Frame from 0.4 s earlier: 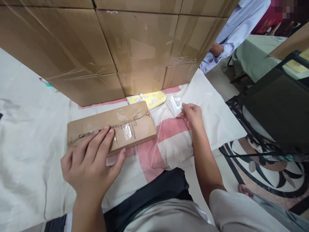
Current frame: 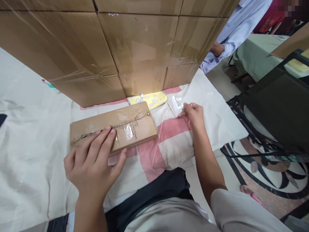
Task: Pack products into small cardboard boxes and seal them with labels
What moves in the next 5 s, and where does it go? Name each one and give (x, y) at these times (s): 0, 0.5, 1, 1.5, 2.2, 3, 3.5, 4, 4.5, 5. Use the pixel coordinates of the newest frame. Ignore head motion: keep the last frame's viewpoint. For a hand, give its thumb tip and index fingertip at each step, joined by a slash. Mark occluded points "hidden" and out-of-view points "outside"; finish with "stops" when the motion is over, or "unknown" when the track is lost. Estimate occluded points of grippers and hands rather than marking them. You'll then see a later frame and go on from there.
white tape dispenser: (177, 105) (183, 103) stops
right hand: (182, 102)/(190, 111) (187, 100)/(193, 109) (187, 102)/(194, 112) (187, 105)/(192, 114) (188, 106)/(193, 115) (186, 110)/(191, 116) (186, 108)/(190, 117) stops

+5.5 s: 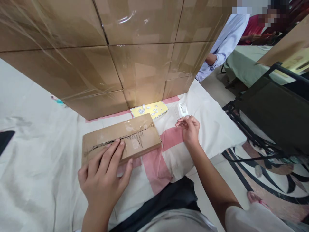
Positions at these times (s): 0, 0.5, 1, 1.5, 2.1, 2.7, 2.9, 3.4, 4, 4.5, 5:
taped flat cardboard box: (123, 141) (117, 149) (117, 148) (117, 148) (123, 146) (125, 146) (125, 146) stops
strip of clear tape: hidden (148, 146) (150, 156) (150, 167) (99, 179) (85, 161) (82, 160) (86, 158) (90, 154) (88, 151) (89, 151)
left hand: (130, 159)/(125, 142) (129, 155)/(130, 147) (145, 154)/(149, 154) (141, 171)/(143, 177) (90, 183)/(89, 186) (59, 158)/(56, 166) (76, 157)/(57, 165) (84, 160)/(69, 160) (90, 156)/(83, 138) (87, 151)/(80, 136) (87, 145)/(80, 133)
right hand: (187, 116)/(188, 126) (166, 153)/(165, 161) (153, 170)/(162, 170) (156, 155)/(159, 164) (145, 143)/(140, 134) (146, 136)/(140, 135) stops

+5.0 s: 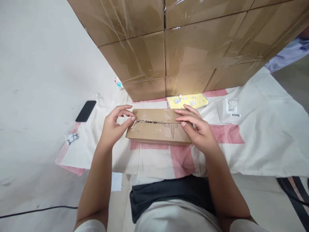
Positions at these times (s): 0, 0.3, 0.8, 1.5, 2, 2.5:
left hand: (134, 118)/(131, 108) (133, 118)/(128, 109) (132, 119)/(130, 108) (137, 116)/(137, 107) (135, 130)/(135, 105) (132, 106)/(137, 103)
right hand: (181, 123)/(175, 122) (181, 123)/(175, 121) (181, 122)/(174, 122) (180, 123)/(173, 123) (179, 121)/(173, 124) (195, 102)/(189, 102)

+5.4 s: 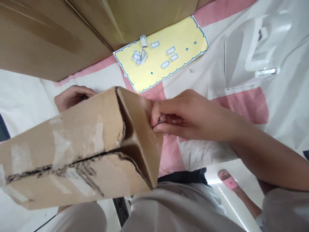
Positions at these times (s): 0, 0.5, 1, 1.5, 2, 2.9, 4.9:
taped flat cardboard box: (84, 150) (82, 155) (83, 157) (84, 157) (85, 158) (84, 158) hidden
small white label sticker: (157, 122) (153, 131) (151, 135) (152, 137) (152, 137) (152, 139) hidden
right hand: (156, 125)/(164, 130) (152, 136)/(147, 113) (149, 128)/(144, 115) (146, 138)/(139, 116) (150, 146)/(138, 118) (151, 144)/(140, 125) unknown

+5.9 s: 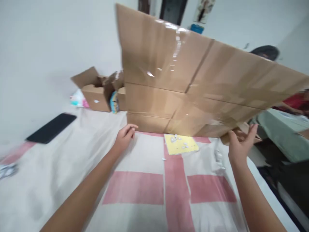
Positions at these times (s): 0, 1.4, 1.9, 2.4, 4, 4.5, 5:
open cardboard box with notched flaps: (97, 92) (94, 90) (93, 90) (98, 91) (160, 197) (165, 199) (163, 203)
pink and white soft packet: (79, 100) (78, 98) (77, 100) (81, 101) (166, 156) (160, 155) (145, 158)
left hand: (133, 130)/(135, 130) (72, 104)/(73, 104) (70, 103)/(69, 104) (74, 95)/(76, 100) (156, 145)/(154, 150) (146, 144)/(149, 143) (132, 135)/(137, 135)
right hand: (218, 129)/(240, 116) (103, 110)/(108, 103) (103, 110)/(108, 103) (104, 108)/(109, 100) outside (223, 157)/(199, 148) (159, 164)/(146, 156)

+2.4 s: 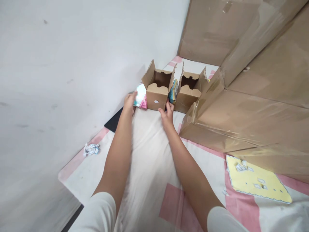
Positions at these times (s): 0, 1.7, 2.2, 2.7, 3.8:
open cardboard box with notched flaps: (158, 89) outside outside outside hidden
pink and white soft packet: (141, 97) (253, 212) (244, 206) (225, 206) hidden
left hand: (136, 91)/(136, 95) (226, 177)/(216, 178) (214, 173)/(211, 167) (194, 153)/(196, 151) unknown
right hand: (160, 108)/(165, 98) outside unknown

